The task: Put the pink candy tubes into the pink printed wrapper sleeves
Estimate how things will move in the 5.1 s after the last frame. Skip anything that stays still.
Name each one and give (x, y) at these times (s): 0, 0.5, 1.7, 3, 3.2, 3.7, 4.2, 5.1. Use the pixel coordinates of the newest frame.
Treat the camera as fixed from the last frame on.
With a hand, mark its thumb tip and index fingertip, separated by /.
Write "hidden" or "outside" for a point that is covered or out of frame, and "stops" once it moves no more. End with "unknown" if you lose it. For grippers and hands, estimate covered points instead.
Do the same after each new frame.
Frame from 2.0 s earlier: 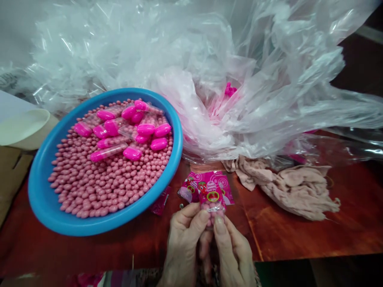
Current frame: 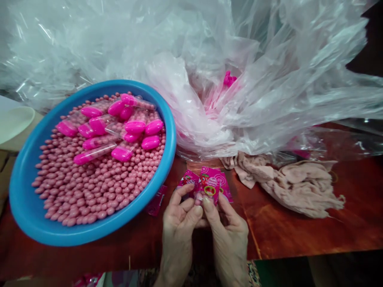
pink printed wrapper sleeve with candy tube: (208, 189) (208, 188) (197, 217) (167, 249) (168, 246) (169, 241) (176, 231) (179, 231)
left hand: (206, 203)/(194, 187) (199, 199)/(194, 184) (184, 224)/(184, 216) (176, 247)/(186, 256) (187, 251)/(193, 262) (173, 252)/(185, 251) unknown
right hand: (204, 199)/(202, 191) (206, 199)/(195, 207) (199, 230)/(192, 228) outside/(173, 250) outside/(174, 246) (182, 278)/(171, 244) (188, 267)/(181, 231) (191, 256)/(179, 227)

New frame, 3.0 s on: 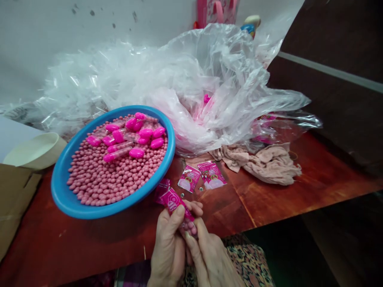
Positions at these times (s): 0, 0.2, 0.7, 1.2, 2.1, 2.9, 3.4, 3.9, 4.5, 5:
pink printed wrapper sleeve with candy tube: (178, 209) (178, 210) (178, 209) (183, 208) (185, 206) (188, 209) (189, 211) (181, 209) (181, 206) (178, 204)
left hand: (184, 202)/(191, 208) (192, 207)/(197, 215) (183, 209)/(191, 211) unknown
right hand: (192, 238)/(182, 219) (192, 238)/(183, 218) (191, 229)/(180, 220) (195, 225)/(187, 213) (197, 220)/(186, 211) unknown

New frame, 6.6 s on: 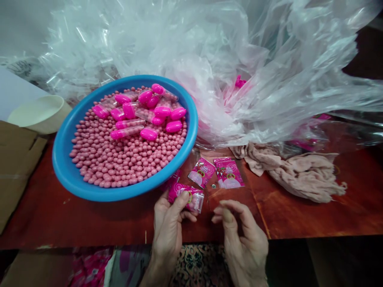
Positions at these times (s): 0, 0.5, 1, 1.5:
pink printed wrapper sleeve with candy tube: (187, 198) (187, 199) (189, 201) (194, 203)
left hand: (191, 190)/(188, 191) (193, 194)/(189, 193) (194, 196)/(190, 194) (205, 201)/(194, 196)
right hand: (219, 208)/(216, 206) (207, 210)/(201, 207) (212, 207)/(205, 207) (214, 200)/(206, 198)

